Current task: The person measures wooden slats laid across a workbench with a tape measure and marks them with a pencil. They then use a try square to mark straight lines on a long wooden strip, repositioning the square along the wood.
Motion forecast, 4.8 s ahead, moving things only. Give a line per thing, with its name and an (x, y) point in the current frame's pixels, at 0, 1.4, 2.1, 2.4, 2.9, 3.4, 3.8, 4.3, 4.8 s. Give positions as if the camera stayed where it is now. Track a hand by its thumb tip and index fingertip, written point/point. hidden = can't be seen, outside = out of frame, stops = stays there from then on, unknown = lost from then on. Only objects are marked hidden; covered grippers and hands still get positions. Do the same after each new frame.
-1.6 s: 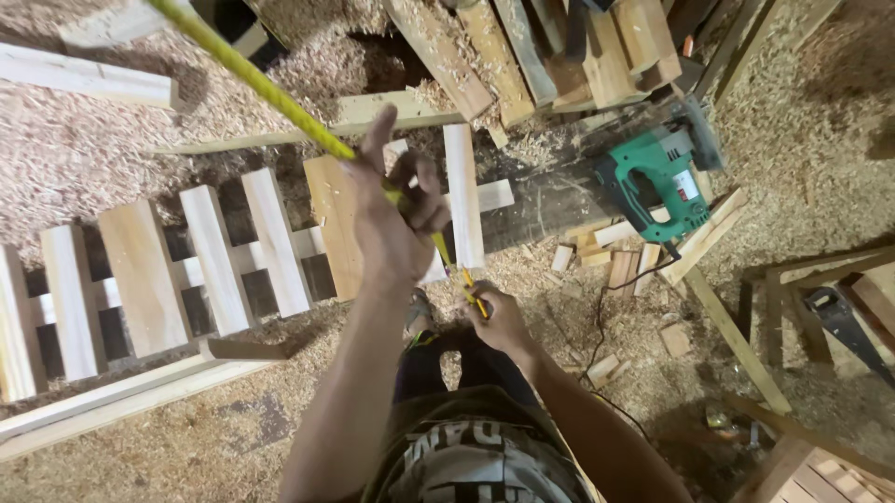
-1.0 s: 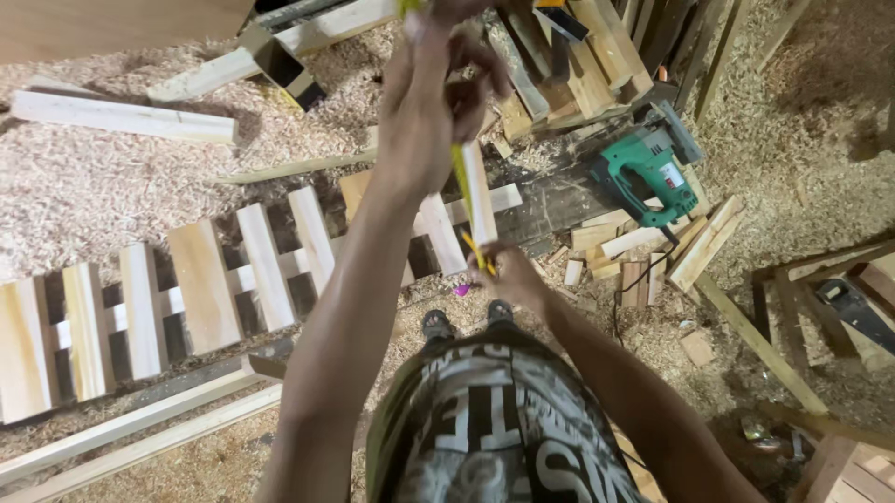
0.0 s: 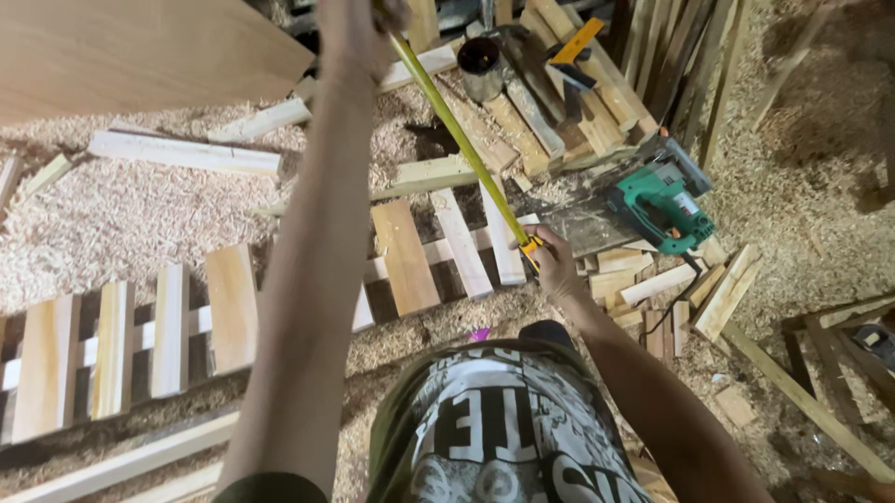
yellow tape measure: (468, 151) (465, 217) (470, 221) (470, 222) (469, 223) (468, 221) (455, 228) (417, 223) (390, 225)
yellow pencil: (530, 253) (526, 205) (524, 207) (525, 210) (523, 214) (522, 218) (512, 213) (498, 207) hidden
narrow pale slat with a knot: (460, 243) (460, 243) (460, 243) (460, 243) (460, 243) (460, 243) (460, 243) (460, 243) (445, 232)
right hand: (531, 240)/(515, 230) (504, 196)/(509, 200) (505, 194)/(506, 206) (504, 198)/(505, 205) (502, 201)/(505, 210) (501, 209)/(506, 216) (511, 188)/(509, 198) (475, 198)/(474, 202) (443, 241)/(459, 241)

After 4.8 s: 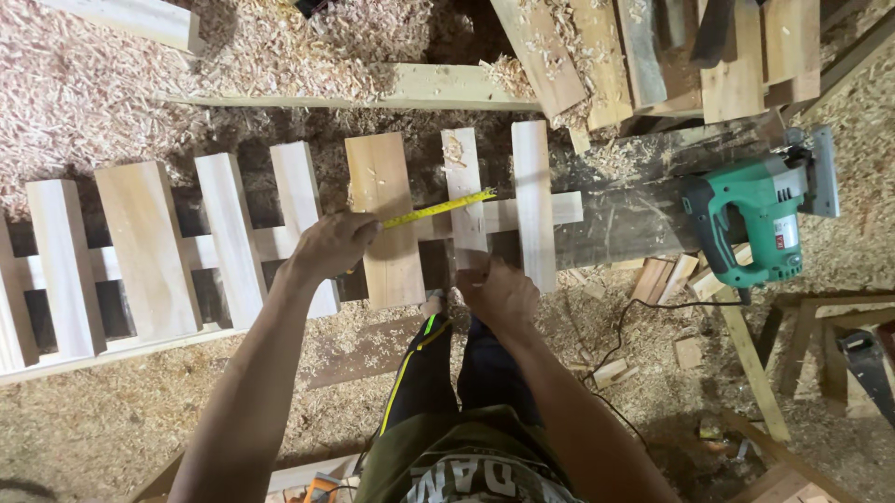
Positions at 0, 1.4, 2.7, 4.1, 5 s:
yellow tape measure: (383, 225) (416, 234) (465, 211) (323, 225) (301, 220)
yellow pencil: hidden (534, 224) (537, 188) (430, 245) (408, 235)
left hand: (375, 221)/(378, 227) (411, 230)/(405, 242) (463, 206)/(468, 204) (327, 237)/(313, 240) (287, 214)/(302, 207)
right hand: (462, 272)/(486, 270) (515, 217)/(507, 210) (548, 191)/(533, 186) (406, 229)/(411, 226) (392, 218)/(389, 211)

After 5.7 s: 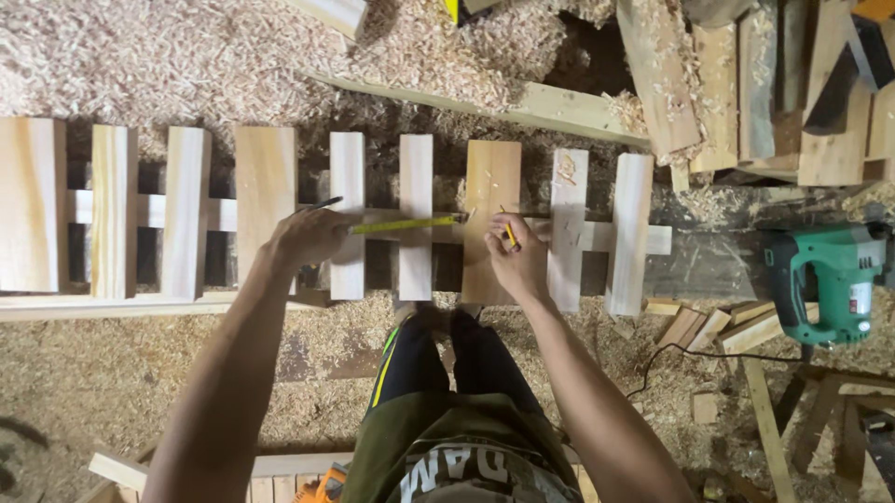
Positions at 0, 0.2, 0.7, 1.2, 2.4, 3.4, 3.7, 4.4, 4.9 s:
yellow tape measure: (357, 229) (360, 224) (349, 223) (344, 224) (344, 223) (349, 230) (376, 243) (427, 248) (372, 233)
yellow pencil: (510, 233) (500, 234) (457, 250) (417, 266) (420, 267) (512, 265) hidden hidden hidden
left hand: (348, 219)/(367, 219) (351, 214)/(366, 220) (334, 224)/(340, 230) (326, 220)/(343, 230) (329, 219)/(343, 227) (335, 227)/(336, 233) (369, 236)/(372, 239) (419, 242)/(432, 234) (362, 227)/(369, 226)
right hand: (482, 226)/(487, 210) (473, 226)/(478, 210) (428, 260)/(428, 265) (386, 254)/(407, 241) (396, 250)/(409, 243) (498, 269)/(504, 258) (517, 271)/(522, 267) (522, 265)/(528, 256) (535, 255)/(520, 257)

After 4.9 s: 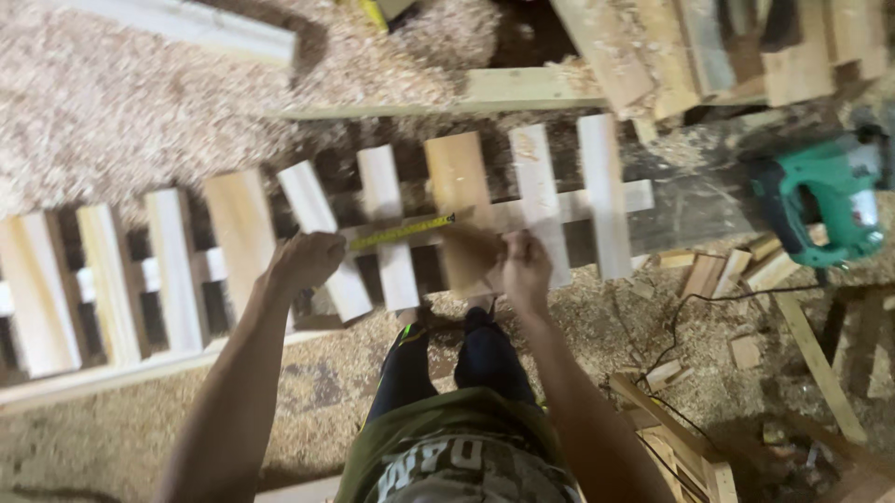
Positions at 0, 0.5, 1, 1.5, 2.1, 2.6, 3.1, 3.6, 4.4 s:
yellow tape measure: (355, 243) (321, 249) (320, 248) (317, 247) (316, 249) (315, 248) (314, 249) (237, 270) (237, 263)
yellow pencil: hidden (439, 248) (431, 238) (431, 231) (394, 218) (379, 217) (375, 215) (361, 249) (344, 292)
narrow pale wooden slat: (324, 240) (324, 240) (324, 240) (324, 240) (324, 240) (324, 240) (324, 240) (310, 237) (284, 246)
left hand: (343, 239)/(352, 237) (309, 243)/(329, 246) (306, 244)/(325, 249) (310, 250)/(319, 246) (304, 257)/(312, 248) (306, 249)/(317, 241) (305, 252)/(311, 246) (224, 278)/(231, 285) (227, 267)/(241, 255)
right hand: (512, 229)/(500, 234) (460, 216)/(447, 231) (440, 213)/(431, 222) (405, 212)/(408, 236) (407, 208)/(405, 215) (376, 197)/(376, 201) (387, 210)/(383, 204) (284, 306)/(327, 275) (325, 279)/(333, 283)

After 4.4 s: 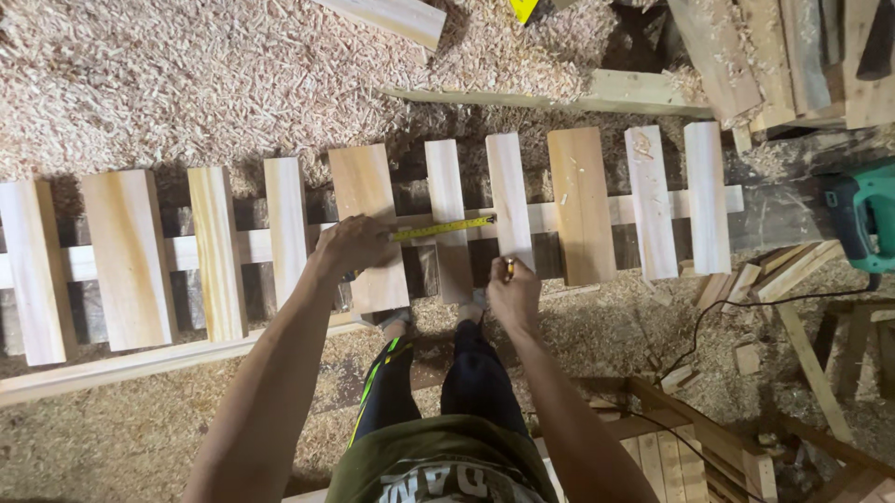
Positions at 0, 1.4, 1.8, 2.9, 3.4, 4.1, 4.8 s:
yellow tape measure: (400, 235) (400, 231) (401, 232) (401, 232) (399, 229) (396, 226) (317, 243)
yellow pencil: (509, 268) hidden hidden hidden (494, 202) (523, 183) hidden
left hand: (395, 237)/(399, 227) (389, 229)/(392, 239) (397, 232)/(397, 237) (395, 234)/(393, 234) (404, 237)/(395, 225) (386, 226)/(388, 230) (304, 239)/(314, 243)
right hand: (493, 254)/(494, 260) (430, 272)/(465, 236) (436, 274)/(466, 236) (434, 272)/(456, 245) (510, 188)/(496, 197) (537, 189)/(523, 180) (330, 286)/(393, 252)

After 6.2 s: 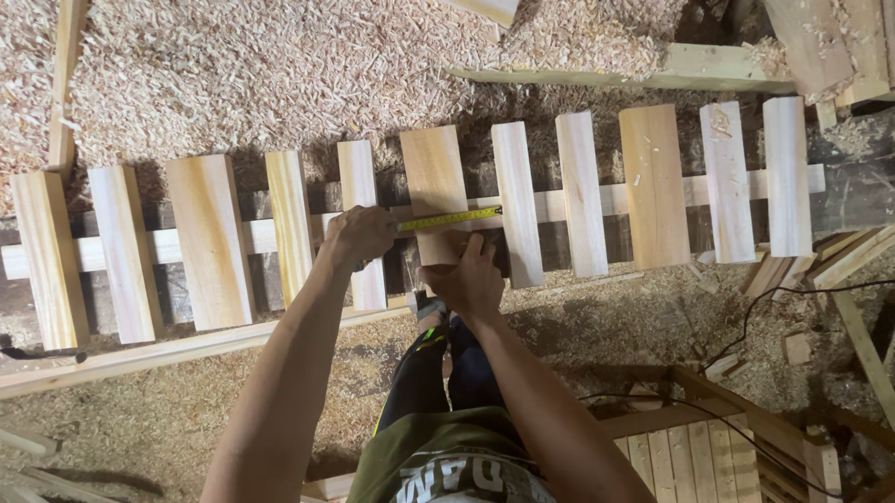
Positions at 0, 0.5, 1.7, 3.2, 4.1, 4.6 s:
yellow tape measure: (403, 226) (403, 226) (403, 223) (309, 233) (302, 242) (302, 242)
yellow pencil: hidden hidden hidden (394, 268) (372, 281) (371, 279)
left hand: (396, 222)/(400, 225) (396, 223)/(400, 225) (395, 223)/(392, 227) (297, 241)/(301, 242) (295, 241)/(294, 237) (298, 238)/(292, 237)
right hand: (419, 271)/(469, 239) (421, 271)/(472, 237) (439, 247)/(479, 230) (345, 276)/(404, 232) (335, 284)/(379, 249) (328, 283)/(379, 248)

